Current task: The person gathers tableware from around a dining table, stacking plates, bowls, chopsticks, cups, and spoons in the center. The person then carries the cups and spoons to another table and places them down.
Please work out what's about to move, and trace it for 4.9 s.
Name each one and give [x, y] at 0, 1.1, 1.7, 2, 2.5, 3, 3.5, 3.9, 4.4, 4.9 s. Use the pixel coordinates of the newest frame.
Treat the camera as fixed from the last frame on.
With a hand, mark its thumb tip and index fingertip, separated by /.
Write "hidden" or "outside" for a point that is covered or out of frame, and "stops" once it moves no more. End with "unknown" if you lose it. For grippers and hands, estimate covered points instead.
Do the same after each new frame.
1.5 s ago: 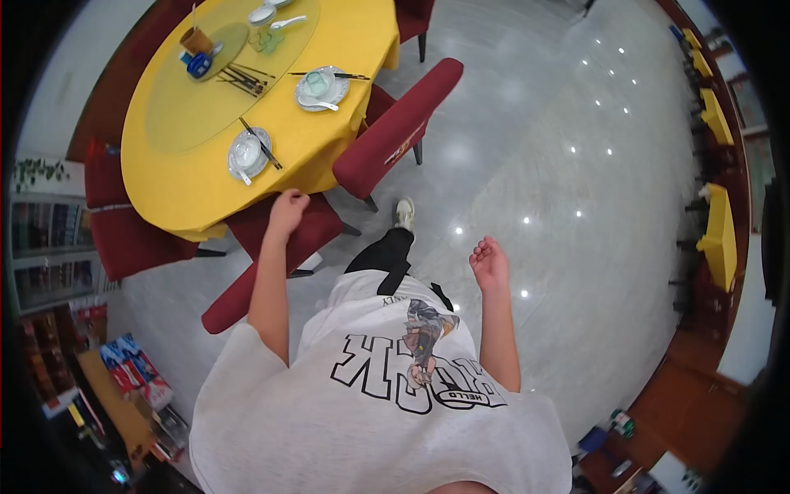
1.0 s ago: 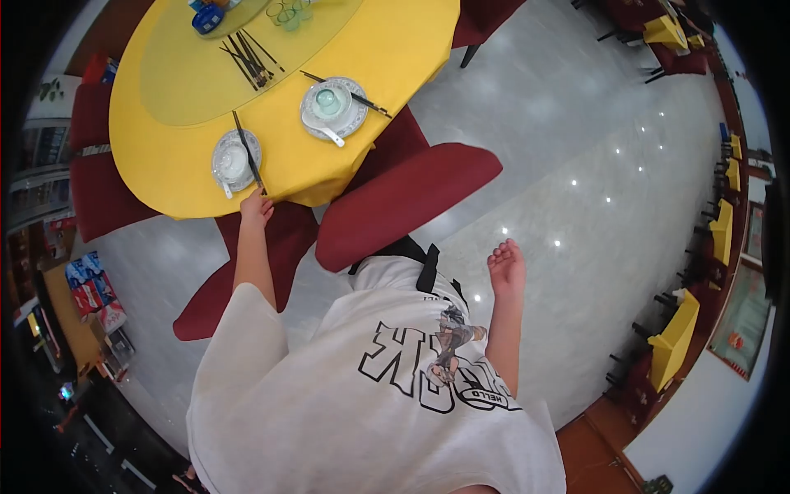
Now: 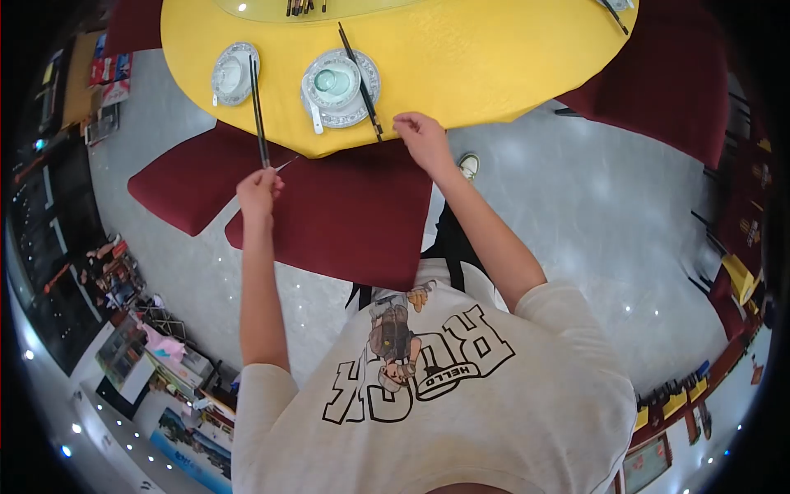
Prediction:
pair of black chopsticks: [259, 114] [364, 69] [370, 32] [396, 32] [484, 75] [594, 54] outside outside [624, 7] [629, 1]
pair of black chopsticks: [362, 83] [358, 78] [369, 65] [395, 63] [458, 85] [549, 58] [596, 9] [591, 13] [578, 25] [584, 19]
pair of black chopsticks: [614, 15] [614, 15] [614, 15] [614, 15] [614, 15] [614, 15] [614, 15] [614, 15] outside [594, 13]
left hand: [272, 169]/[277, 173] [380, 137]/[380, 139] [402, 106]/[409, 107] [431, 96]/[440, 97] [519, 118]/[526, 127] [587, 113]/[591, 123] [619, 51]/[616, 60] [606, 15]/[610, 22] [587, 20]/[592, 24] [597, 18]/[599, 22]
right hand: [400, 125]/[399, 121] [393, 104]/[393, 106] [395, 82]/[395, 85] [420, 82]/[419, 82] [499, 104]/[497, 102] [584, 99]/[577, 98] [623, 44]/[619, 47] [624, 41]/[621, 49] [615, 29]/[608, 29] [628, 57]/[624, 59]

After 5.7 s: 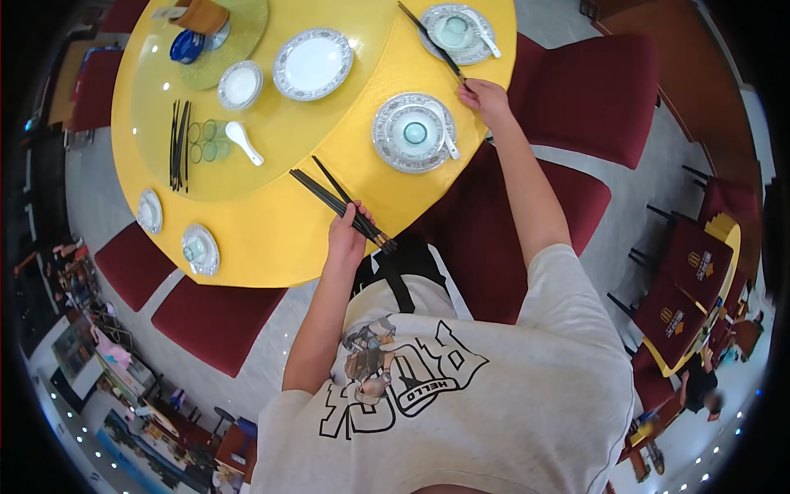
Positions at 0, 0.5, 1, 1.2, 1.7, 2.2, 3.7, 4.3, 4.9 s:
pair of black chopsticks: [341, 209] [337, 205] [252, 242] [218, 255] [213, 275] [180, 180] hidden hidden hidden
pair of black chopsticks: [338, 210] [335, 206] [251, 243] [217, 256] [213, 276] [180, 181] hidden hidden hidden
pair of black chopsticks: [347, 201] [342, 198] [252, 242] [215, 255] [200, 280] [184, 177] hidden hidden hidden
pair of black chopsticks: [434, 44] [446, 103] [260, 238] [221, 250] [210, 276] [187, 175] hidden hidden hidden
clear glass cup: [147, 212] [147, 212] [147, 212] [147, 212] [147, 212] [147, 212] [147, 212] [145, 213] [180, 207]
left hand: [349, 204]/[358, 203] [347, 200]/[355, 199] [257, 242]/[268, 239] [223, 257]/[229, 259] [225, 304]/[232, 307] [181, 215]/[188, 210] [168, 170]/[157, 165] [145, 220]/[133, 217] [181, 218]/[175, 209]
right hand: [468, 80]/[462, 82] [486, 161]/[481, 160] [294, 276]/[296, 272] [248, 269]/[253, 256] [203, 266]/[207, 274] [177, 183]/[177, 192] [179, 151]/[189, 144] [159, 216]/[160, 214] [173, 214]/[182, 199]

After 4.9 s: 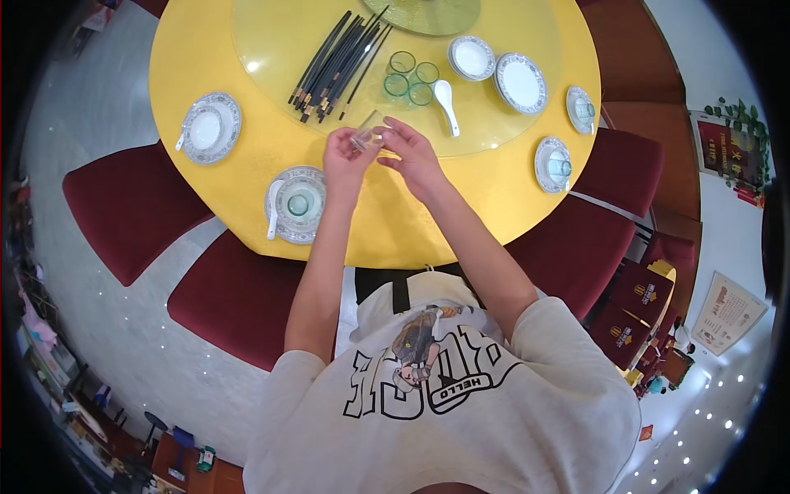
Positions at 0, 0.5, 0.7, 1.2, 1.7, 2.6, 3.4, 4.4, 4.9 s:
clear glass cup: [367, 132] [389, 115] [391, 113] [393, 106] stops
green glass cup: [299, 204] [299, 204] [299, 204] [304, 201] [390, 172] [417, 121] stops
green glass cup: [559, 167] [559, 167] [559, 167] [559, 167] [559, 167] [559, 167] [559, 167] [430, 181] [395, 141]
left hand: [373, 146]/[359, 131] [368, 166]/[359, 147] [357, 185]/[349, 165] [311, 213]/[295, 191] [386, 187]/[375, 168] [401, 215]/[400, 210] [548, 189]/[544, 180] [434, 189]/[420, 170] [404, 154]/[389, 130]
right hand: [386, 135]/[382, 123] [385, 128]/[401, 106] [386, 126]/[404, 104] [387, 166]/[399, 143] [394, 184]/[387, 178] [418, 135]/[434, 119] [566, 185]/[580, 179] [442, 198]/[443, 176] [404, 158]/[412, 139]

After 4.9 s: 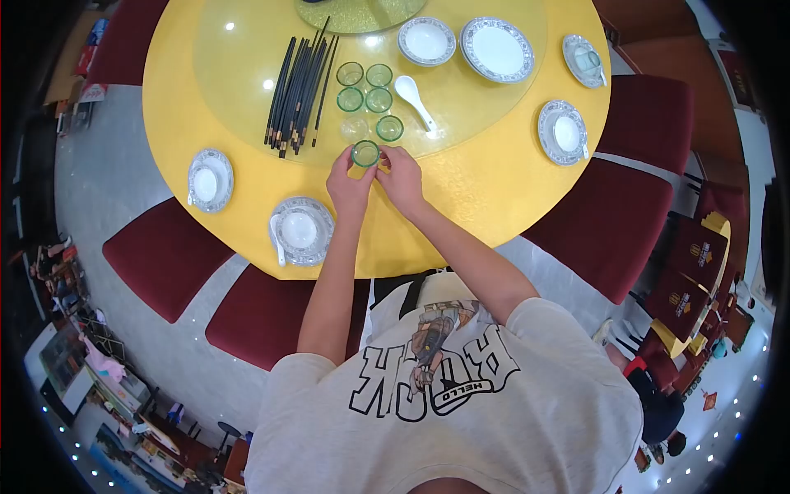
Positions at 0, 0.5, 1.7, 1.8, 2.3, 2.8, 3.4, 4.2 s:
green glass cup: [365, 154] [355, 143] stops
green glass cup: [588, 61] [588, 61] [588, 64] [582, 62] [518, 142] [411, 159] [396, 151] [378, 133]
left hand: [375, 167]/[353, 147] [365, 155]/[345, 135] [530, 190]/[531, 184] [523, 183]/[524, 177] [504, 169]/[491, 155] [423, 172]/[398, 156] [408, 162]/[383, 149] [332, 247]/[325, 244]
right hand: [377, 170]/[381, 148] [367, 160]/[371, 142] [588, 66]/[599, 59] [582, 66]/[591, 59] [520, 152]/[518, 134] [426, 175]/[425, 147] [410, 162]/[406, 136] [405, 154]/[408, 136]

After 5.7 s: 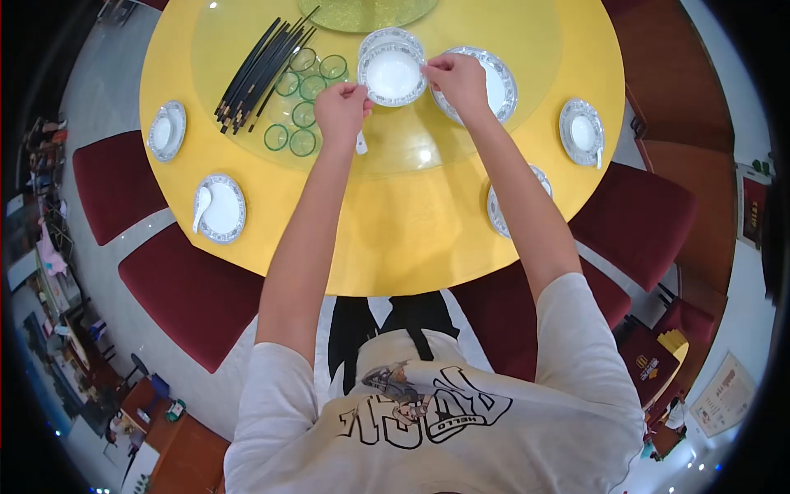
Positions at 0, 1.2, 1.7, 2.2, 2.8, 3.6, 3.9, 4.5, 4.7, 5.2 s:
small white patterned bowl: [393, 75] [390, 54] [390, 54] [390, 54] hidden hidden hidden hidden hidden hidden
small white patterned bowl: [163, 132] [163, 132] [167, 133] [166, 124] [387, 59] [391, 57] [391, 57] [391, 57] [391, 57] hidden
small white patterned bowl: [523, 202] [523, 202] [523, 202] [523, 202] [523, 202] [523, 202] [523, 202] [522, 205] [516, 187] [396, 58]
left hand: [364, 87]/[365, 91] [192, 181]/[197, 179] [152, 149]/[151, 147] [154, 139]/[157, 138] [355, 73]/[352, 75] [377, 94]/[370, 93] [476, 179]/[474, 173] [505, 198]/[504, 184] [493, 184]/[490, 173] [363, 62]/[360, 61]
right hand: [423, 72]/[429, 72] [239, 123]/[248, 120] [175, 125]/[182, 122] [171, 125]/[175, 122] [421, 63]/[421, 63] [476, 90]/[473, 90] [540, 208]/[542, 205] [534, 226]/[535, 224] [540, 208]/[539, 204] [434, 63]/[435, 61]

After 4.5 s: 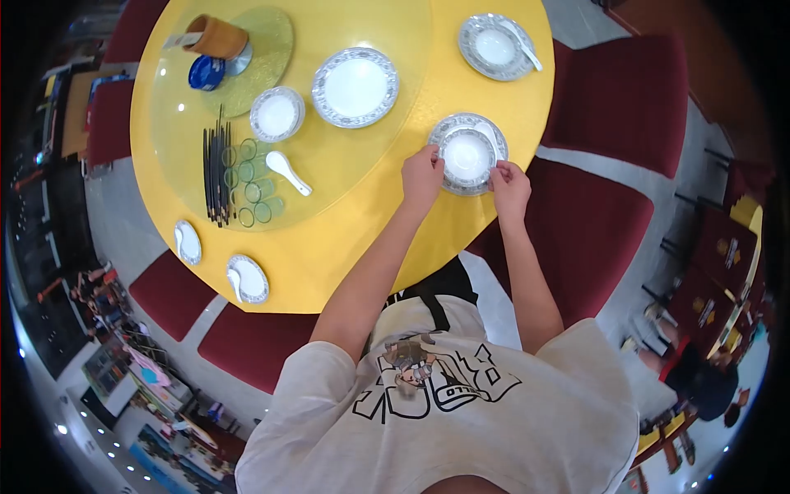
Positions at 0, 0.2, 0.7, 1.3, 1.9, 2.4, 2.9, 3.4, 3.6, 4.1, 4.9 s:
small white patterned bowl: [468, 157] [434, 150] [275, 116] [277, 115] [266, 116] [266, 116] [266, 116] hidden hidden hidden hidden
small white patterned bowl: [496, 46] [496, 46] [496, 46] [496, 46] [496, 46] [495, 54] [283, 104] [268, 118] stops
left hand: [441, 162]/[434, 149] [404, 163]/[399, 153] [253, 140]/[253, 139] [253, 137]/[251, 136] [461, 68]/[452, 49] [471, 55]/[463, 45] [261, 125]/[259, 122] [251, 138]/[252, 138] [252, 136]/[254, 137] [238, 220]/[242, 216] [235, 295]/[229, 292]
right hand: [493, 170]/[496, 166] [466, 156]/[468, 151] [293, 104]/[296, 100] [294, 101]/[297, 97] [526, 70]/[530, 68] [522, 68]/[518, 68] [311, 92]/[312, 92] [290, 107]/[293, 106] [292, 103]/[295, 103] [283, 140]/[286, 142] [239, 287]/[243, 284]

